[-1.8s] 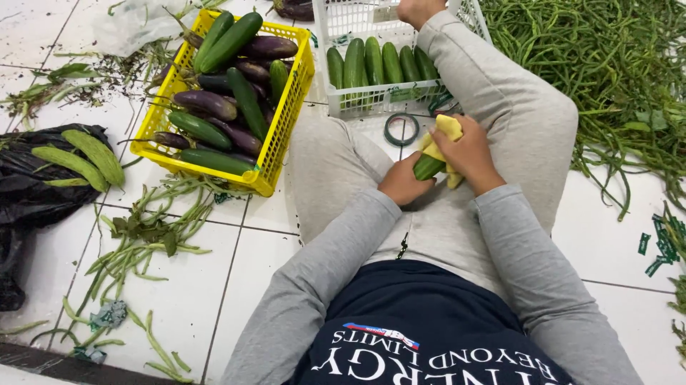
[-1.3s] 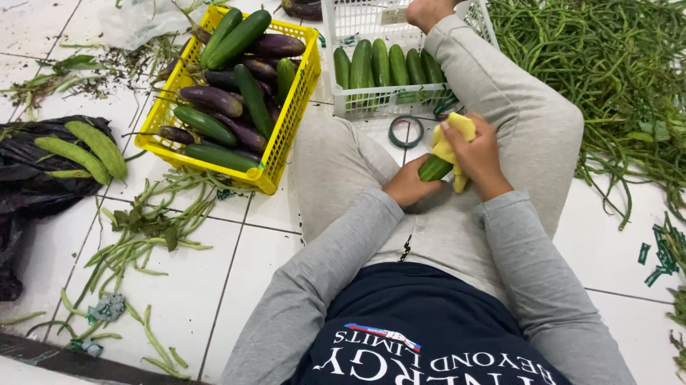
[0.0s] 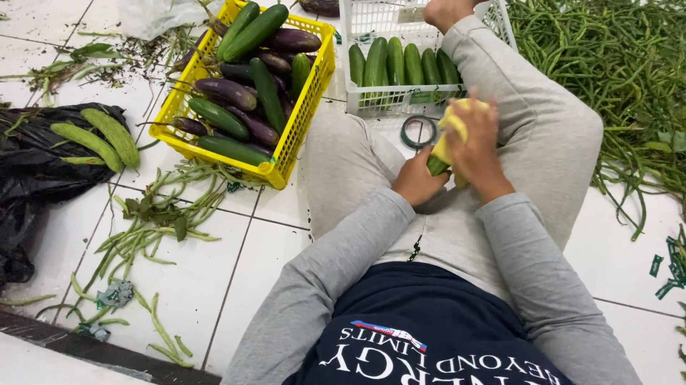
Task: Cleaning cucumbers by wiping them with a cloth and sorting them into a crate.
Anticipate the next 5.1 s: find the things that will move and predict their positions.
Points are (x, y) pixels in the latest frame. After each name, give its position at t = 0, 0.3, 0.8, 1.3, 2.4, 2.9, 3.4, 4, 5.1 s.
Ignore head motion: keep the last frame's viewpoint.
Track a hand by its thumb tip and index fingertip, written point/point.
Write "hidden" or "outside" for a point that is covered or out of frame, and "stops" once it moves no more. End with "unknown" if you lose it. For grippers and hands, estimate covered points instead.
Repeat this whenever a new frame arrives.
green cucumber: (445, 156) (441, 156) (446, 158) (460, 154) (439, 171) (413, 147) (430, 151) (430, 157) (441, 175)
yellow cloth: (453, 130) (449, 129) (452, 130) (485, 135) (453, 147) (423, 135) (450, 144) (452, 138) (464, 130)
left hand: (446, 176)/(439, 155) (445, 175)/(436, 150) (447, 179)/(445, 151) (454, 179)/(448, 144) (434, 145)/(441, 144) (396, 126)/(406, 119) (420, 132)/(426, 125) (419, 134)/(426, 132) (436, 148)/(444, 152)
right hand: (447, 129)/(449, 103) (419, 155)/(417, 131) (446, 131)/(453, 102) (513, 109)/(496, 103) (454, 132)/(465, 106) (429, 144)/(433, 115) (444, 133)/(464, 101) (437, 140)/(461, 102) (473, 123)/(489, 94)

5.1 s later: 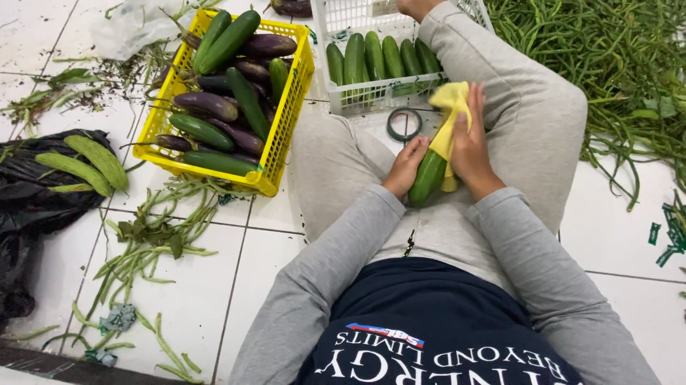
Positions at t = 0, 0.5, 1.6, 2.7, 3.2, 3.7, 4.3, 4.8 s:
green cucumber: (433, 167) (414, 159) (405, 154) (433, 164) (413, 155) (402, 159) (432, 142) (446, 133)
yellow cloth: (451, 120) (420, 127) (419, 127) (448, 122) (417, 117) (408, 148) (433, 143) (443, 135)
left hand: (426, 140)/(434, 143) (408, 131)/(414, 129) (398, 125)/(409, 123) (430, 137)/(432, 134) (410, 130)/(412, 123) (390, 127)/(389, 125) (425, 137)/(426, 113) (440, 159)/(427, 118)
right hand: (459, 112)/(473, 81) (420, 141)/(418, 110) (408, 155)/(397, 124) (455, 117)/(463, 85) (419, 140)/(414, 109) (416, 149)/(414, 122) (465, 124)/(446, 125) (469, 116)/(461, 116)

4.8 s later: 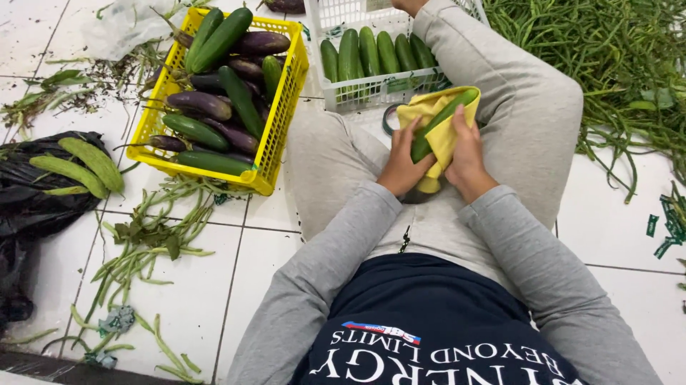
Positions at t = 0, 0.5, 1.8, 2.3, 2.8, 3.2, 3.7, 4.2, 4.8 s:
green cucumber: (441, 126) (422, 115) (432, 148) (432, 153) (434, 159) (427, 171) (474, 167) (468, 164) (454, 149)
yellow cloth: (437, 128) (466, 115) (443, 115) (435, 125) (437, 131) (434, 146) (464, 131) (462, 131) (470, 118)
left hand: (436, 153)/(420, 112) (426, 137)/(422, 132) (431, 174)/(424, 157) (428, 174)/(421, 160) (430, 179)/(423, 167) (442, 190)/(422, 173) (482, 199)/(461, 182) (461, 198)/(446, 174) (449, 171)/(431, 137)
right hand: (462, 108)/(455, 109) (502, 102)/(493, 98) (427, 112)/(448, 114) (428, 113)/(444, 114) (436, 116)/(447, 121) (444, 107)/(446, 115) (523, 95)/(501, 106) (514, 100)/(495, 109) (513, 95)/(500, 104)

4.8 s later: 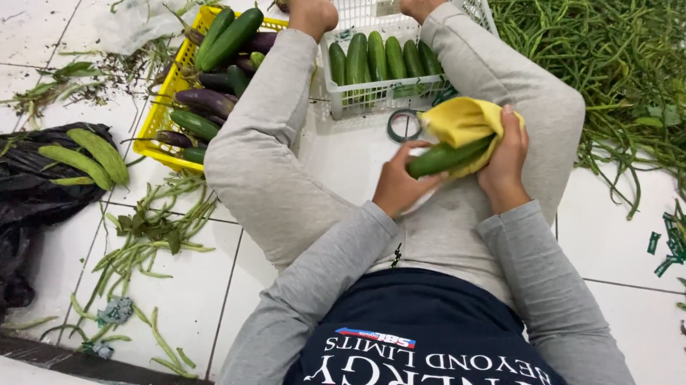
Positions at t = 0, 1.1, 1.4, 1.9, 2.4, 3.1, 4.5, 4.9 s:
green cucumber: (450, 156) (383, 149) (419, 167) (420, 156) (365, 134) (385, 137) (361, 131) (427, 159)
yellow cloth: (467, 126) (379, 128) (431, 110) (425, 110) (388, 138) (404, 169) (383, 134) (459, 110)
left hand: (443, 178)/(428, 143) (373, 128)/(367, 113) (420, 139)/(418, 124) (424, 143)/(411, 132) (362, 121)/(352, 110) (387, 131)/(360, 109) (358, 116)/(365, 118) (431, 150)/(430, 133)
right hand: (511, 106)/(498, 114) (379, 157)/(382, 144) (436, 123)/(430, 122) (450, 135)/(441, 142) (394, 155)/(387, 173) (413, 138)/(398, 156) (373, 171)/(370, 158) (470, 126)/(439, 120)

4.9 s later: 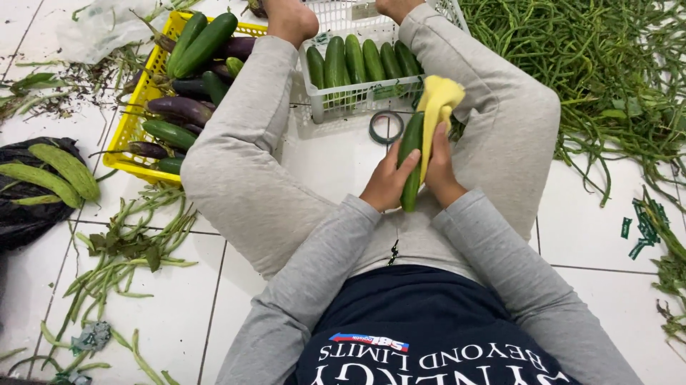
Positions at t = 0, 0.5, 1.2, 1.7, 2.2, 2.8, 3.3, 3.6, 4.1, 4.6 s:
green cucumber: (412, 160) (402, 152) (406, 158) (369, 139) (384, 145) (393, 155) (406, 162) (383, 152) (392, 156) (405, 165)
yellow cloth: (438, 112) (419, 110) (423, 108) (386, 132) (405, 121) (412, 109) (431, 113) (393, 123) (407, 121) (430, 116)
left hand: (415, 151)/(412, 135) (411, 141)/(397, 124) (416, 148)/(405, 130) (359, 127)/(364, 113) (389, 131)/(381, 119) (393, 133)/(384, 119) (405, 144)/(406, 131) (373, 134)/(386, 125) (383, 136)/(396, 130) (398, 141)/(402, 131)
right hand: (450, 127)/(420, 123) (416, 134)/(404, 130) (423, 133)/(416, 129) (386, 160)/(375, 137) (389, 155)/(389, 143) (402, 146)/(404, 123) (427, 130)/(415, 121) (389, 154)/(391, 121) (393, 150)/(398, 119) (415, 131)/(415, 120)

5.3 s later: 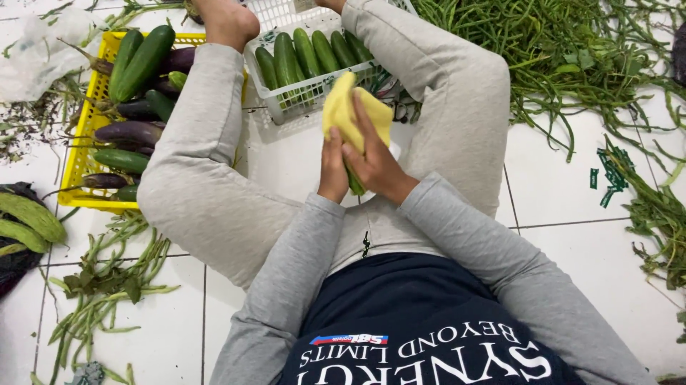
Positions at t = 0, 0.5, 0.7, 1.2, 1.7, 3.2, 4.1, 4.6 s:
green cucumber: (352, 152) (363, 156) (349, 152) (353, 153) (353, 151) (372, 158) (373, 152) (392, 136)
yellow cloth: (354, 113) (360, 118) (340, 112) (349, 114) (358, 110) (373, 116) (381, 107) (402, 101)
left hand: (333, 131)/(346, 121) (347, 133)/(355, 120) (326, 128)/(337, 114) (330, 132)/(344, 120) (341, 136)/(349, 122) (372, 144)/(365, 123) (367, 132)/(361, 119) (400, 159)/(382, 139)
right hand: (341, 144)/(354, 92) (359, 128)/(373, 86) (335, 155)/(333, 113) (338, 165)/(342, 112) (344, 142)/(346, 100) (382, 114)/(382, 78) (388, 108)/(382, 112) (430, 86)/(417, 81)

